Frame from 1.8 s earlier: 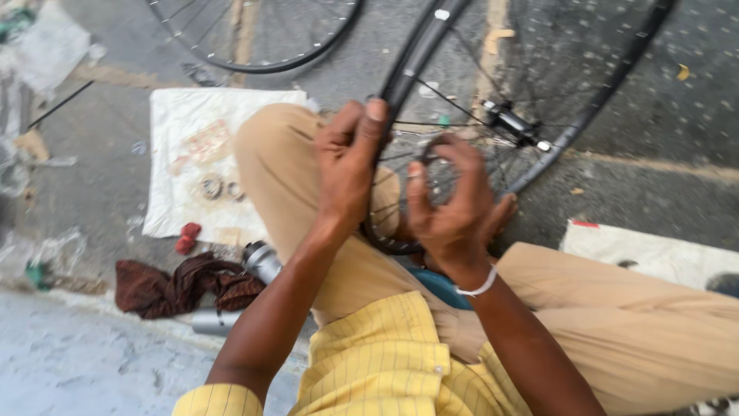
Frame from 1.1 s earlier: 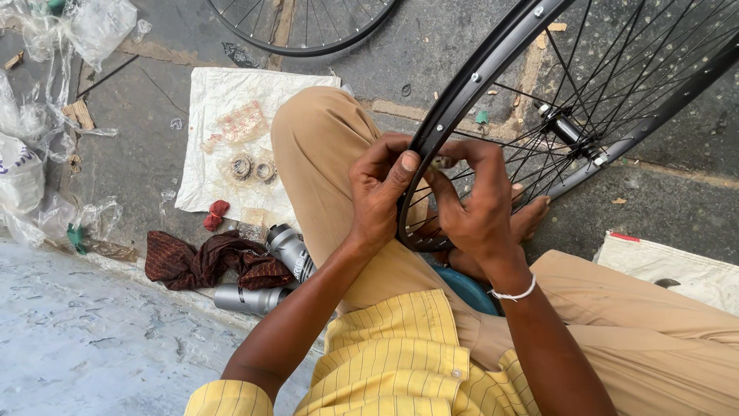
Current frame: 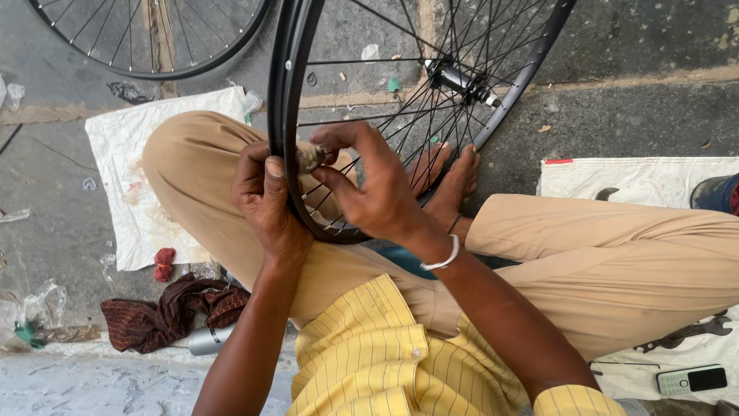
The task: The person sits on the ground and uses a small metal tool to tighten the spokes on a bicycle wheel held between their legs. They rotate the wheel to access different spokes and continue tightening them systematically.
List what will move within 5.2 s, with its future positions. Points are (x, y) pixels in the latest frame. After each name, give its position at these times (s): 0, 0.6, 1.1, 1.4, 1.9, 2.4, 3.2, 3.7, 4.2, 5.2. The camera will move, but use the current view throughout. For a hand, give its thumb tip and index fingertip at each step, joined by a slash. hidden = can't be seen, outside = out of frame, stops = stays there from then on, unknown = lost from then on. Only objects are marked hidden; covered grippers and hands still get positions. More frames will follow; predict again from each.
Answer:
black spoked bicycle wheel: (458, 80) (456, 87) (452, 87) (438, 100) (450, 85) (458, 81) (457, 81) (457, 81) (456, 85) (466, 84)
small round metal spoke wrench: (308, 156) (308, 166) (308, 171) (356, 161) (318, 168) (326, 170) (320, 163) (324, 169) (339, 150) (314, 166)
left hand: (273, 161)/(285, 156) (272, 169)/(282, 159) (273, 162)/(281, 154) (276, 126)/(293, 160) (282, 159)/(299, 166) (291, 166)/(306, 163) (282, 165)/(300, 166) (285, 165)/(301, 165) (270, 117)/(297, 144) (280, 168)/(291, 164)
right hand: (322, 169)/(314, 140) (319, 188)/(308, 158) (315, 189)/(316, 160) (349, 173)/(366, 146) (328, 193)/(325, 170) (333, 180)/(338, 133) (328, 193)/(318, 160) (331, 173)/(324, 137) (331, 165)/(342, 143) (320, 181)/(302, 138)

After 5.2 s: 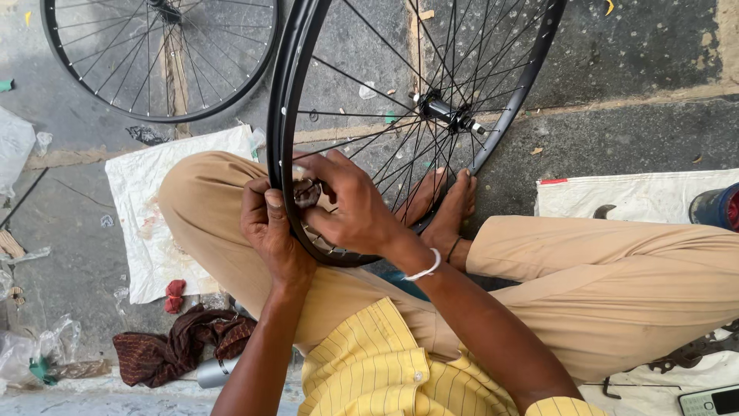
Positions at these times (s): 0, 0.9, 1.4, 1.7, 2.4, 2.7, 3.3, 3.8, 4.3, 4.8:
black spoked bicycle wheel: (445, 112) (438, 110) (445, 111) (445, 110) (427, 112) (434, 108) stops
small round metal spoke wrench: (306, 192) (301, 188) (305, 191) (308, 189) (306, 168) (334, 171) (304, 187) stops
left hand: (272, 196)/(284, 191) (267, 188)/(280, 187) (269, 191)/(283, 188) (273, 192)/(285, 189) (236, 158)/(264, 177) (276, 181)/(302, 200) (271, 182)/(288, 184) (273, 184)/(288, 181) (266, 178)/(285, 184) (272, 182)/(287, 181)
right hand: (312, 207)/(293, 166) (317, 192)/(307, 157) (318, 210)/(304, 189) (316, 206)/(296, 165) (308, 190)/(316, 166) (328, 194)/(330, 163) (306, 193)/(297, 166) (315, 197)/(304, 159) (311, 201)/(308, 177) (318, 191)/(306, 151)

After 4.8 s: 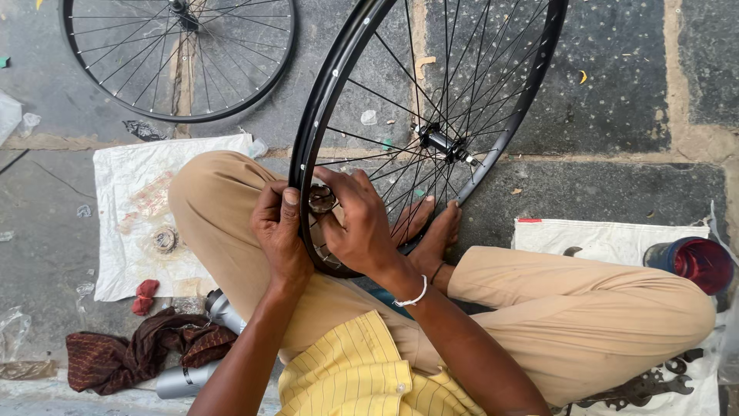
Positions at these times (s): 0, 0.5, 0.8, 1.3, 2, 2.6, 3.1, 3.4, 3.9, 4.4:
small round metal spoke wrench: (321, 198) (319, 198) (321, 192) (349, 180) (327, 210) (326, 204) (322, 200) (324, 211) (319, 202) (338, 195)
left hand: (290, 193)/(302, 194) (289, 189)/(301, 193) (293, 191)/(305, 195) (303, 185)/(320, 208) (291, 198)/(297, 197) (294, 204)/(302, 200) (288, 197)/(298, 197) (290, 201)/(298, 198) (290, 202)/(301, 200) (267, 173)/(295, 193)
right hand: (331, 206)/(326, 168) (326, 214)/(323, 189) (325, 221)/(318, 186) (345, 198)/(358, 171) (326, 224)/(324, 200) (330, 218)/(328, 172) (328, 224)/(325, 201) (326, 221)/(321, 196) (325, 215)/(332, 190) (338, 211)/(344, 195)

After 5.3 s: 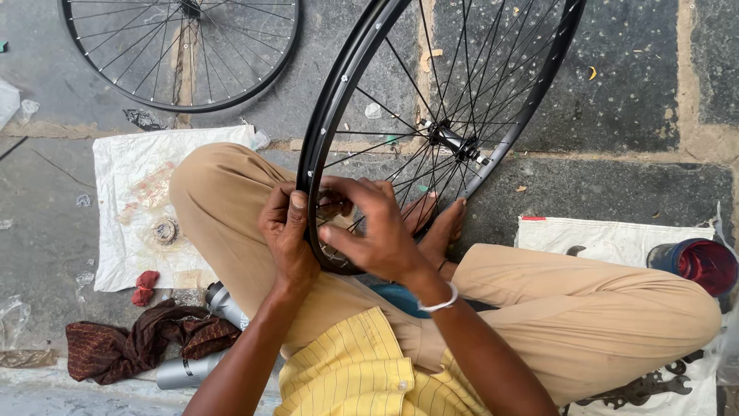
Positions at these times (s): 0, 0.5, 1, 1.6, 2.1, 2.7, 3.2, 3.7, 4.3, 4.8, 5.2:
small round metal spoke wrench: (330, 201) (332, 205) (329, 202) (331, 209) (331, 207) (342, 194) (325, 193) (325, 194) (322, 193) (331, 186) (339, 193)
left hand: (295, 198)/(308, 199) (299, 195)/(311, 196) (292, 196)/(307, 201) (298, 197)/(310, 202) (300, 198)/(312, 200) (296, 189)/(308, 210) (293, 187)/(300, 190) (295, 193)/(304, 192) (291, 187)/(299, 189) (273, 173)/(298, 173) (296, 192)/(315, 212)
right hand: (330, 228)/(321, 185) (343, 212)/(342, 174) (331, 220)/(325, 181) (340, 211)/(337, 175) (331, 226)/(330, 183) (344, 216)/(355, 187) (333, 209)/(326, 189) (338, 201)/(330, 168) (330, 211)/(328, 183) (329, 198)/(332, 177) (338, 216)/(339, 182)

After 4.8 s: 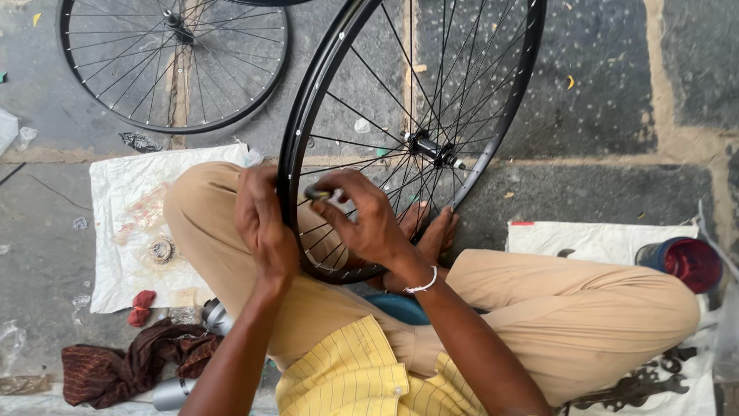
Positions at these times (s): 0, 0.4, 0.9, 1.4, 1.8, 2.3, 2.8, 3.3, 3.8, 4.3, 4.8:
small round metal spoke wrench: (319, 193) (327, 199) (319, 207) (311, 201) (314, 206) (316, 200) (312, 213) (318, 205) stops
left hand: (262, 181)/(287, 182) (285, 200)/(304, 219) (285, 204)/(294, 210) (280, 195)/(289, 201) (284, 198)/(293, 202) (284, 200)/(294, 204) (259, 191)/(283, 205) (288, 208)/(301, 221) (287, 208)/(295, 207) stops
right hand: (317, 205)/(319, 184) (326, 221)/(326, 189) (322, 216)/(325, 186) (315, 227)/(315, 203) (324, 212)/(321, 186) (322, 222)/(315, 187) (312, 221)/(314, 200) (322, 223)/(321, 188) (321, 218)/(323, 184) (320, 231)/(312, 196) (314, 228)/(318, 201)

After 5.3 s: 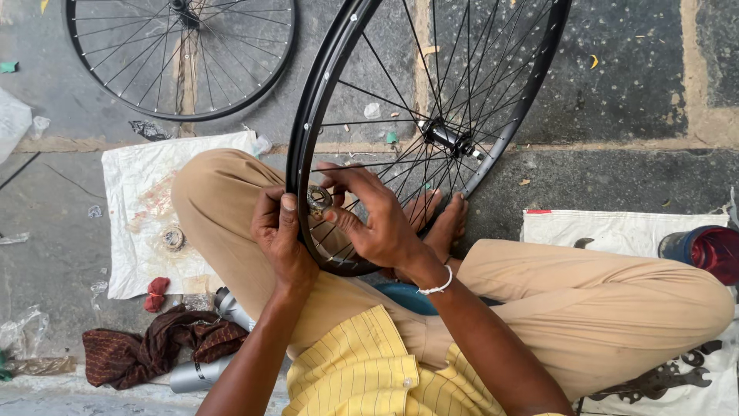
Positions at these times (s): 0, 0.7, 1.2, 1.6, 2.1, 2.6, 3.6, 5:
black spoked bicycle wheel: (448, 138) (450, 137) (445, 138) (446, 133) (446, 139) (411, 139) (442, 135) (445, 134)
left hand: (283, 197)/(292, 197) (287, 203)/(299, 198) (282, 202)/(293, 205) (284, 199)/(299, 186) (299, 201)/(306, 182) (294, 165)/(315, 175) (299, 195)/(314, 201) (297, 203)/(312, 200)
right hand: (325, 213)/(322, 174) (322, 205)/(304, 187) (328, 212)/(309, 184) (322, 212)/(325, 193) (326, 201)/(327, 185) (319, 200)/(321, 183) (340, 220)/(332, 196) (327, 226)/(318, 193)

